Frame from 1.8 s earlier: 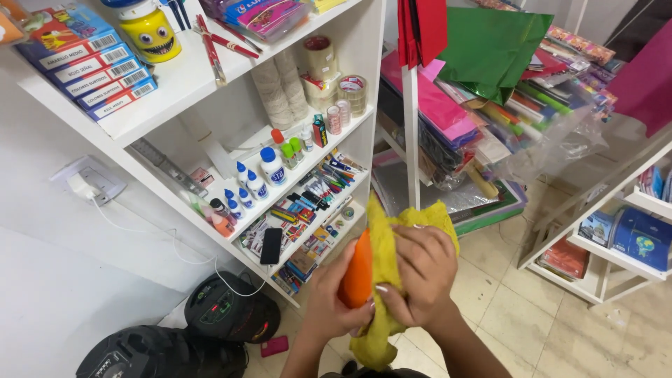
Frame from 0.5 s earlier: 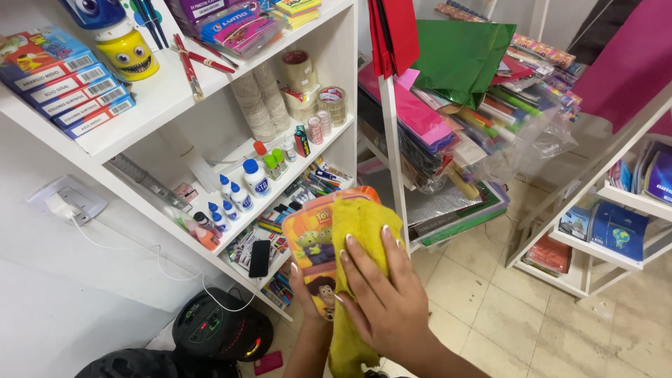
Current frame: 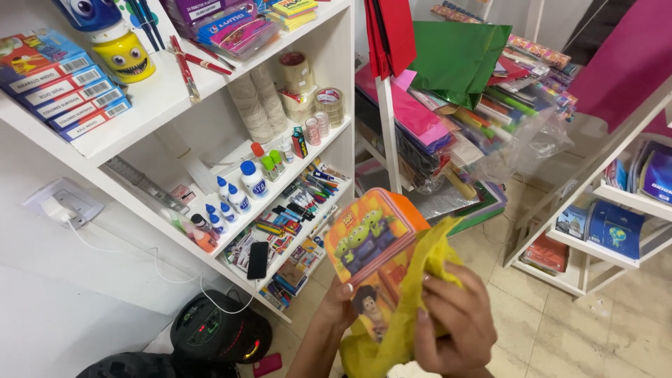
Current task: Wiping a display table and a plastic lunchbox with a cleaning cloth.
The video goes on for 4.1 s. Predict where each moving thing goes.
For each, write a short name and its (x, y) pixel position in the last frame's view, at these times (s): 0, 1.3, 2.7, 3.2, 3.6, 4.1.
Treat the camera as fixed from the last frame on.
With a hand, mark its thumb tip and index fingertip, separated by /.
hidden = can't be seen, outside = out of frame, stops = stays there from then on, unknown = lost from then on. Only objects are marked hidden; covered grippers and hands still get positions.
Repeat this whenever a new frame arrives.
orange Toy Story lunchbox: (376, 257) (361, 231) (369, 284) (340, 239) (353, 244) (355, 237)
yellow cleaning cloth: (412, 299) (373, 275) (397, 303) (364, 266) (389, 265) (375, 278)
left hand: (350, 282)/(371, 249) (338, 239)/(370, 235) (358, 279)/(373, 261) (317, 248)/(341, 233) (323, 257)/(337, 234) (347, 269)/(323, 238)
right hand: (422, 306)/(421, 295) (374, 296)/(365, 260) (393, 276)/(391, 248) (361, 302)/(371, 248) (383, 286)/(375, 251) (384, 300)/(372, 270)

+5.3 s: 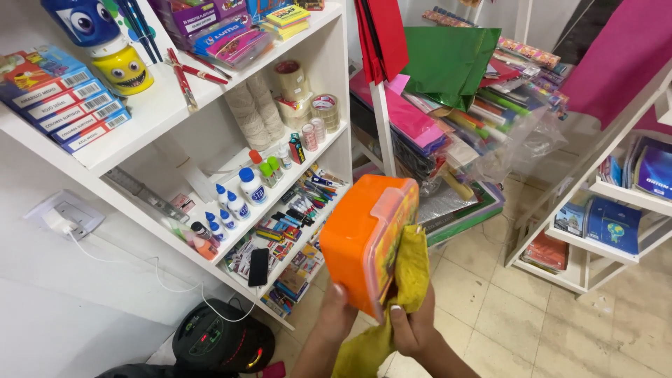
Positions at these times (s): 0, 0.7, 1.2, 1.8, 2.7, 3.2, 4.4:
orange Toy Story lunchbox: (370, 242) (375, 240) (366, 259) (378, 259) (360, 225) (369, 238) (547, 272)
yellow cleaning cloth: (404, 292) (399, 297) (405, 300) (411, 275) (401, 254) (393, 269) (545, 313)
left hand: (327, 273)/(356, 252) (369, 278)/(327, 213) (343, 275)/(349, 228) (367, 259)/(368, 242) (351, 258)/(323, 230) (366, 264)/(337, 234) (492, 285)/(487, 247)
right hand: (394, 306)/(419, 244) (395, 287)/(410, 253) (395, 309)/(409, 271) (394, 280)/(402, 226) (364, 288)/(353, 246) (392, 262)/(391, 251) (483, 320)/(504, 285)

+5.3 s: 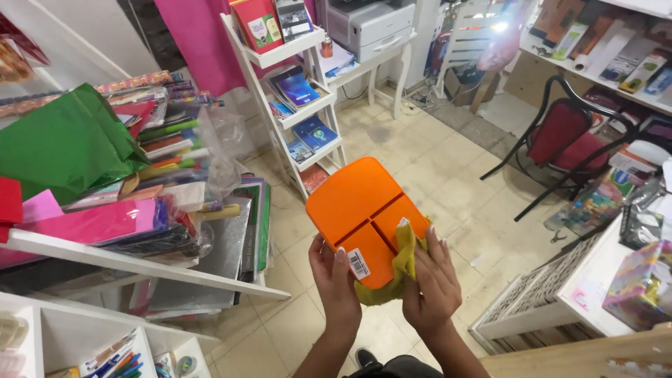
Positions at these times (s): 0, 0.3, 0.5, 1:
orange Toy Story lunchbox: (368, 220) (398, 247) (428, 279) (546, 356)
yellow cleaning cloth: (401, 268) (410, 313) (422, 342) outside
left hand: (340, 250)/(328, 234) (368, 279)/(378, 266) (385, 299)/(409, 293) (491, 353)/(521, 365)
right hand: (408, 270)/(403, 257) (384, 339)/(370, 316) (401, 368)/(396, 347) outside

